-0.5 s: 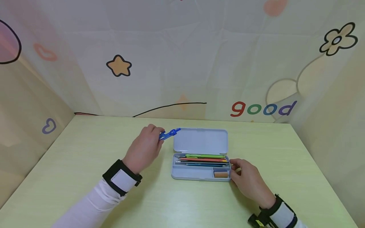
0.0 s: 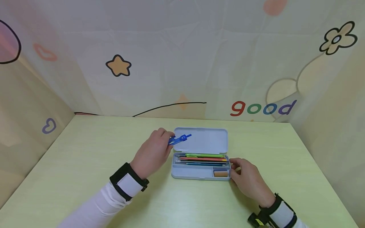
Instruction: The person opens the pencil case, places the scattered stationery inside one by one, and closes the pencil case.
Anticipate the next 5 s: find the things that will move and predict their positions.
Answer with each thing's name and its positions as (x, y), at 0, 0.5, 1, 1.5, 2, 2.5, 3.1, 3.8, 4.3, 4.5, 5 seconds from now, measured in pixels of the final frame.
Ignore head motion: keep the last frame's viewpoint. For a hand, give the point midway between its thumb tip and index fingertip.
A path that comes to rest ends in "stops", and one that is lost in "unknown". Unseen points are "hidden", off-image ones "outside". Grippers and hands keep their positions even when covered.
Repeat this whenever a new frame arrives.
blue drawing compass: (176, 140) (187, 150) (194, 158) (200, 165) (200, 169) (198, 171) (198, 174) (199, 173) (195, 173) stops
left hand: (176, 141) (186, 149) (192, 156) (198, 161) (198, 163) (196, 165) (194, 167) (193, 169) (191, 161) (187, 154) (176, 142)

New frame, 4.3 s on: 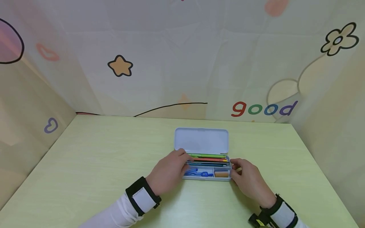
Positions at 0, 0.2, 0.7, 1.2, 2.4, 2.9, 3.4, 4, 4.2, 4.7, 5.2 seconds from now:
left hand: (192, 161) (188, 154) (177, 143) (172, 134) (179, 133) (179, 133) (179, 134) (178, 135) (178, 136) (178, 138) (178, 141)

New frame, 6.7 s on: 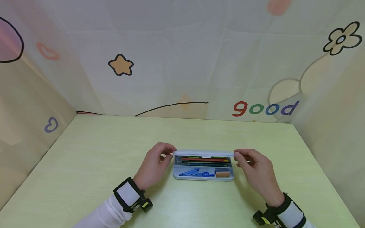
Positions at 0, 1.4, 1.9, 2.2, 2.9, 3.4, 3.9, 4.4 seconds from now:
left hand: (177, 151) (177, 160) (178, 163) (178, 165) stops
right hand: (234, 150) (227, 161) (226, 165) (225, 167) (225, 168) stops

